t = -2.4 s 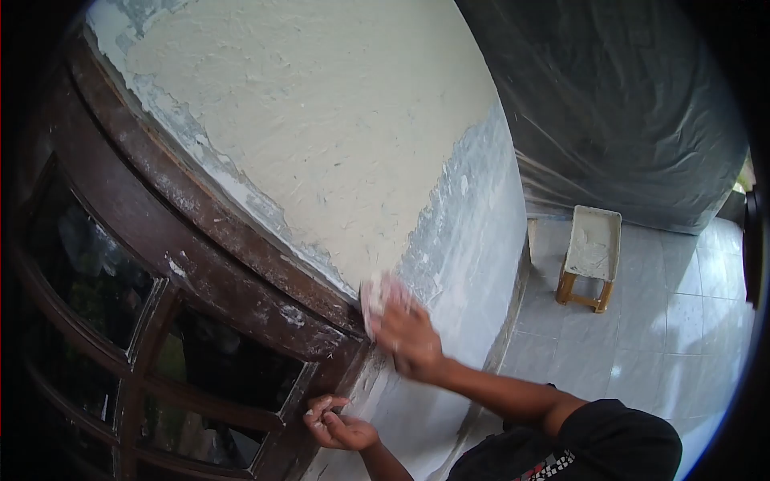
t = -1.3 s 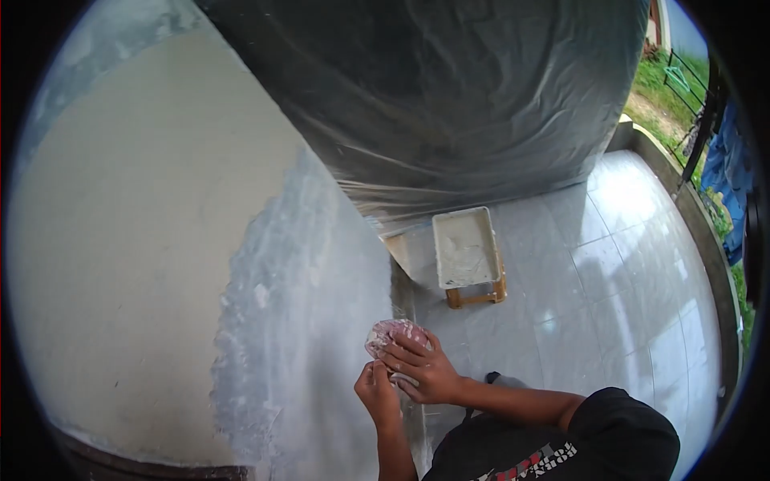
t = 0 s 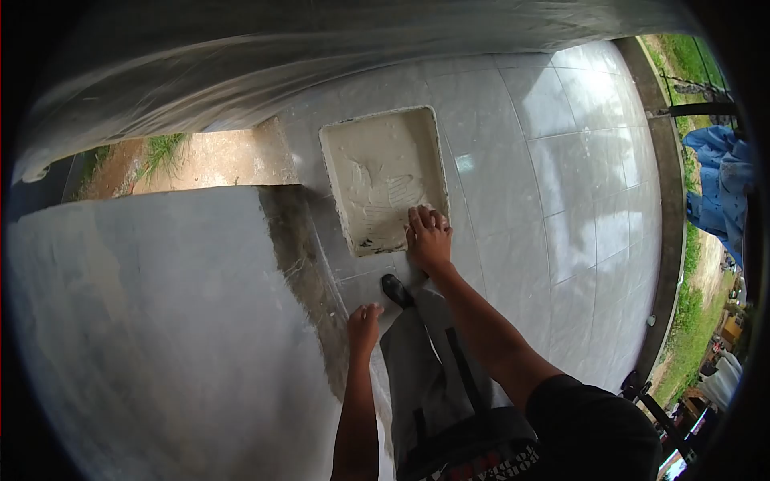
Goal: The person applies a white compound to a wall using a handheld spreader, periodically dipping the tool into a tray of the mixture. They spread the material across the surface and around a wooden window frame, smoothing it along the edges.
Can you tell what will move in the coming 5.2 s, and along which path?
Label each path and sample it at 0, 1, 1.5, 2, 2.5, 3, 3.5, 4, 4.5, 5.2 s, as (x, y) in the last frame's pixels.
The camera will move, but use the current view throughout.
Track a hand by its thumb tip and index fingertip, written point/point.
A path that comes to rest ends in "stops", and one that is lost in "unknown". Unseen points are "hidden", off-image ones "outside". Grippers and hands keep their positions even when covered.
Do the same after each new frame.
red plastic spreader: (426, 220) (398, 238) (415, 234) (326, 359) hidden hidden hidden hidden hidden hidden
left hand: (371, 305)/(377, 307) (373, 303)/(370, 297) (371, 266)/(359, 248) (281, 415)/(237, 401) unknown
right hand: (407, 230)/(411, 210) (385, 242)/(389, 228) (439, 211)/(412, 221) (376, 313)/(300, 317) unknown

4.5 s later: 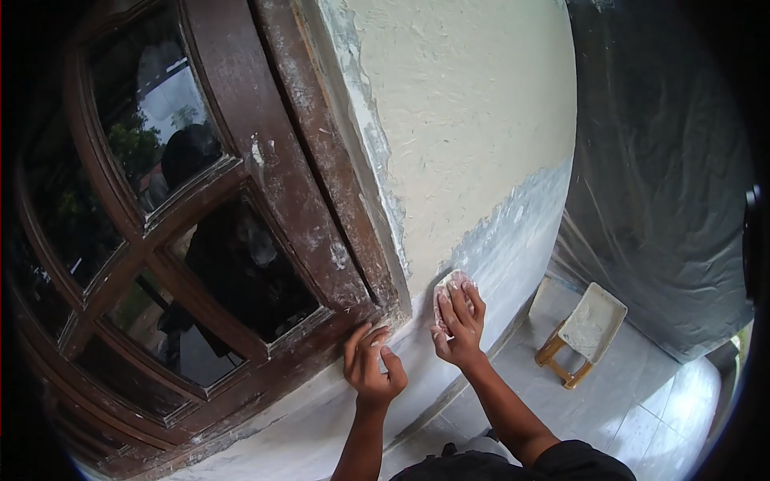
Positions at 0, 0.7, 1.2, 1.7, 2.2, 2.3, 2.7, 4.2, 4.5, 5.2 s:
red plastic spreader: (450, 298) (449, 301) (453, 280) (439, 303) (461, 276) (453, 270) (462, 260) (475, 283) (458, 293) (443, 282)
left hand: (384, 349)/(384, 336) (391, 349)/(394, 344) (393, 349)/(396, 344) (391, 348)/(395, 343) (394, 349)/(398, 345) (395, 349)/(399, 344) (396, 346)/(400, 339) (410, 345)/(404, 336) stops
right hand: (434, 322)/(438, 294) (428, 322)/(440, 296) (427, 306)/(441, 278) (415, 326)/(427, 299) (437, 301)/(452, 272) (433, 297)/(446, 268) (441, 288)/(455, 258) (456, 306)/(466, 279) (443, 317)/(450, 288) (420, 308)/(431, 276)

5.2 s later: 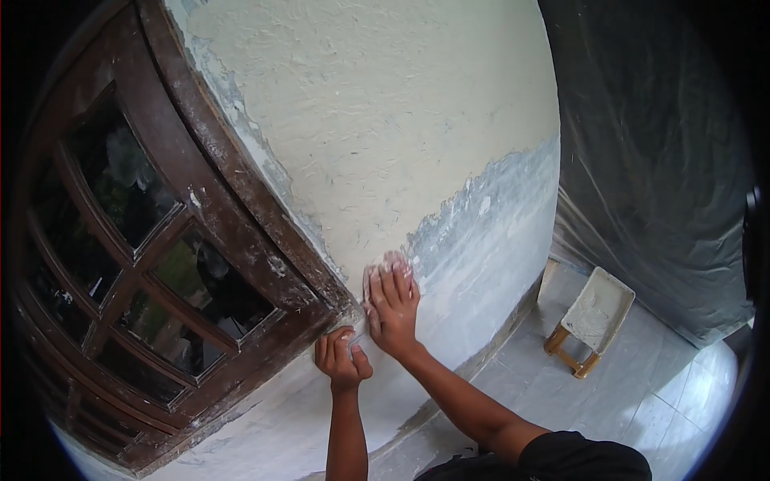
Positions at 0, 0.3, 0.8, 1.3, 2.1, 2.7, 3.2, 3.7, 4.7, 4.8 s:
red plastic spreader: (387, 280) (386, 289) (384, 308) (387, 302) (405, 265) (417, 291) (403, 287) (393, 275) (535, 313) (552, 308)
left hand: (354, 343)/(350, 335) (352, 346)/(349, 338) (353, 347)/(350, 337) (353, 347)/(351, 337) (353, 350)/(350, 341) (355, 349)/(351, 341) (356, 348)/(351, 340) (355, 350)/(352, 342) (511, 326)/(512, 329) (527, 317)/(528, 320)
right hand: (368, 306)/(373, 276) (367, 316)/(372, 288) (366, 332)/(369, 306) (369, 332)/(371, 305) (388, 294)/(394, 263) (401, 311)/(408, 283) (387, 312)/(393, 282) (374, 305)/(382, 276) (516, 342)/(525, 313) (534, 332)/(544, 307)

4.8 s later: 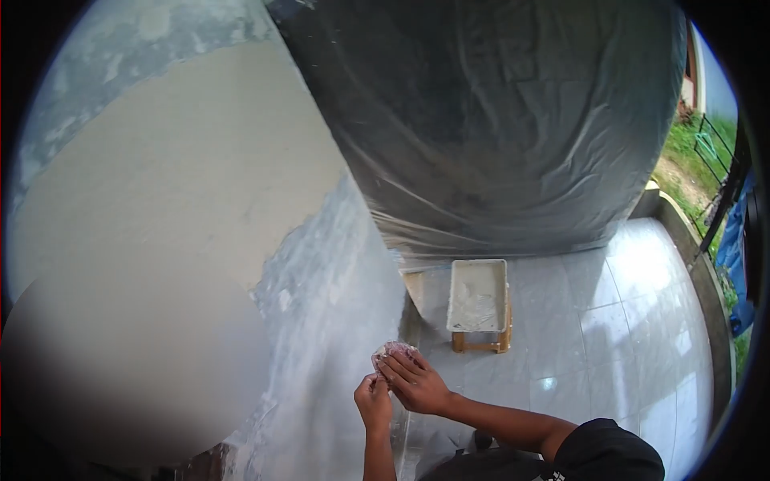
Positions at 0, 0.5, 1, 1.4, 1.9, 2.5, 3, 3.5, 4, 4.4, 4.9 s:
red plastic spreader: (395, 358) (452, 330) (476, 314) (476, 302) (474, 306) (485, 317) (481, 307) (438, 270) (418, 226) (337, 335) (298, 370)
left hand: (380, 375)/(385, 375) (441, 335)/(446, 339) (460, 330)/(455, 324) (460, 321)/(457, 314) (463, 319)/(458, 310) (462, 324)/(456, 316) (450, 313)/(443, 306) (418, 296)/(407, 289) (409, 268)/(390, 260) (325, 412)/(307, 399) (292, 470)/(279, 463)
right hand: (393, 386)/(383, 364) (453, 339)/(446, 328) (475, 319)/(473, 311) (469, 308)/(469, 302) (469, 314)/(468, 307) (477, 322)/(477, 315) (483, 304)/(482, 302) (456, 256)/(436, 261) (437, 200)/(406, 214) (360, 294)/(328, 320) (324, 401)/(298, 378)

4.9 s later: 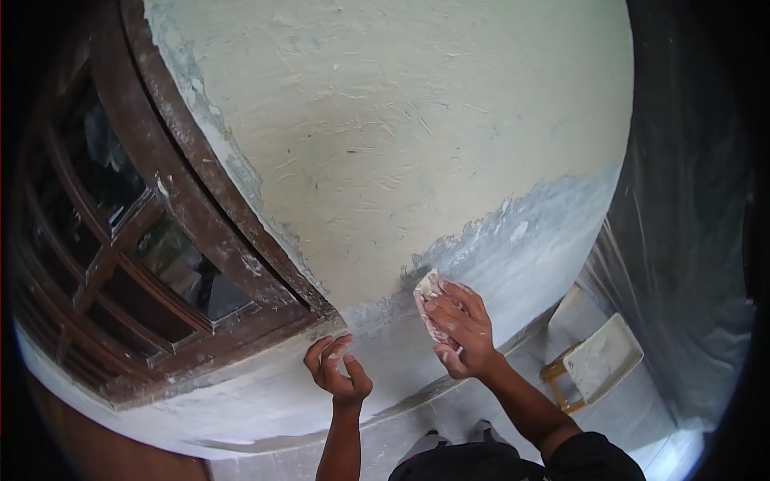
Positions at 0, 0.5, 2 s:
red plastic spreader: (436, 307) (425, 292) (420, 309)
right hand: (431, 344)/(429, 312) (401, 319)/(408, 293) (393, 329)/(406, 305)

